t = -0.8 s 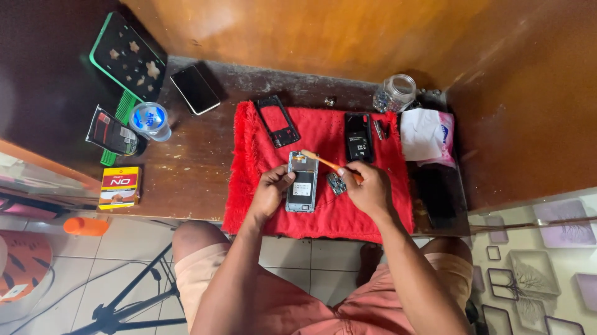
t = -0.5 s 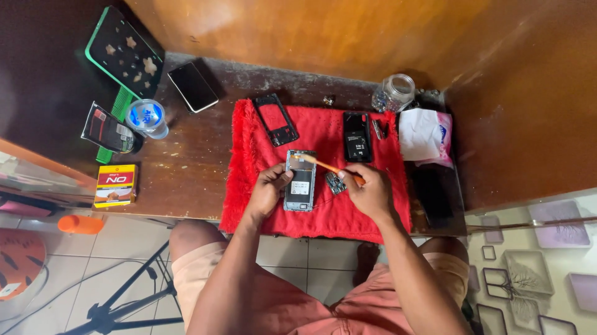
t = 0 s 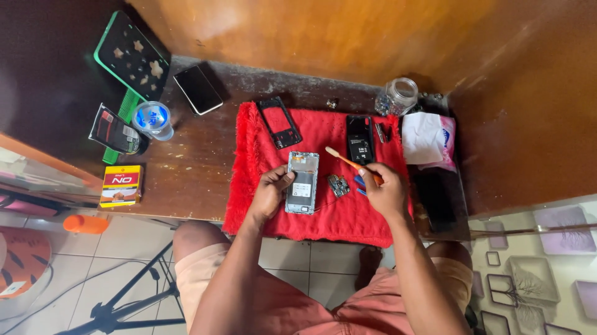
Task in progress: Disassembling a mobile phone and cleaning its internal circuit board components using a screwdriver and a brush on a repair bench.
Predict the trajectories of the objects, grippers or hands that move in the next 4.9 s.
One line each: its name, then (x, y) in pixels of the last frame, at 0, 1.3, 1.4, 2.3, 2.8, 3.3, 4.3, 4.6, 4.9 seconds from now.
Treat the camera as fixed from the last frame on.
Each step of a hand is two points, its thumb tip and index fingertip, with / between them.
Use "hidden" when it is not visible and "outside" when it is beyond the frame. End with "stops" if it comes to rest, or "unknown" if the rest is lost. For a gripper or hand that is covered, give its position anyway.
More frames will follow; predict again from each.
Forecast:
opened silver phone chassis: (302, 182) (304, 181) (303, 180) (300, 181) (300, 179) (310, 184) (319, 194) stops
orange toothbrush: (354, 165) (350, 175) (327, 179) (345, 172) (338, 170) (396, 156) (359, 153) (352, 153) (356, 149)
small blue circuit board: (339, 185) (339, 185) (339, 185) (336, 184) (336, 183) (347, 174) (323, 179) stops
left hand: (297, 170)/(303, 170) (299, 170)/(306, 169) (299, 171)/(306, 169) (301, 177)/(300, 171) (303, 180)/(302, 170) (311, 184)/(313, 171) (321, 199)/(322, 175) stops
right hand: (361, 173)/(362, 171) (360, 185)/(361, 180) (337, 188)/(338, 183) (343, 188)/(353, 188) (336, 189)/(346, 181) (352, 177)/(363, 168) (329, 180)/(341, 169) (328, 179)/(336, 167) (329, 174)/(336, 163)

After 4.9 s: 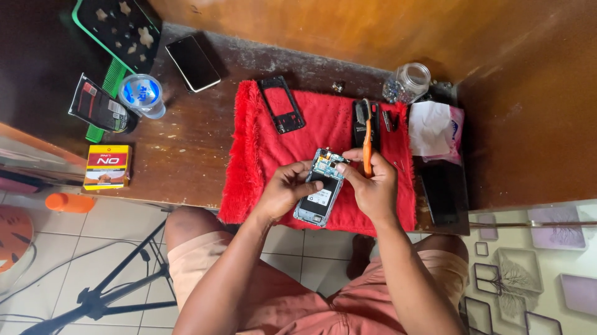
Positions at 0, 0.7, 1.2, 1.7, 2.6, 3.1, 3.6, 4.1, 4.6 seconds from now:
orange toothbrush: (367, 140) (345, 150) (341, 145) (341, 142) (339, 141) (339, 145) (331, 150) (340, 152) (333, 151)
left hand: (326, 189)/(327, 171) (329, 181)/(322, 179) (330, 184)/(323, 179) (328, 182)/(324, 174) (323, 178)/(319, 164) (327, 178)/(311, 145) (322, 177)/(321, 162) (323, 177)/(322, 161) (319, 173)/(314, 157)
right hand: (335, 165)/(344, 154) (329, 175)/(331, 158) (330, 178)/(333, 159) (327, 176)/(333, 162) (326, 178)/(330, 163) (326, 177)/(329, 162) (324, 175)/(326, 161) (330, 176)/(324, 156) (324, 176)/(326, 163)

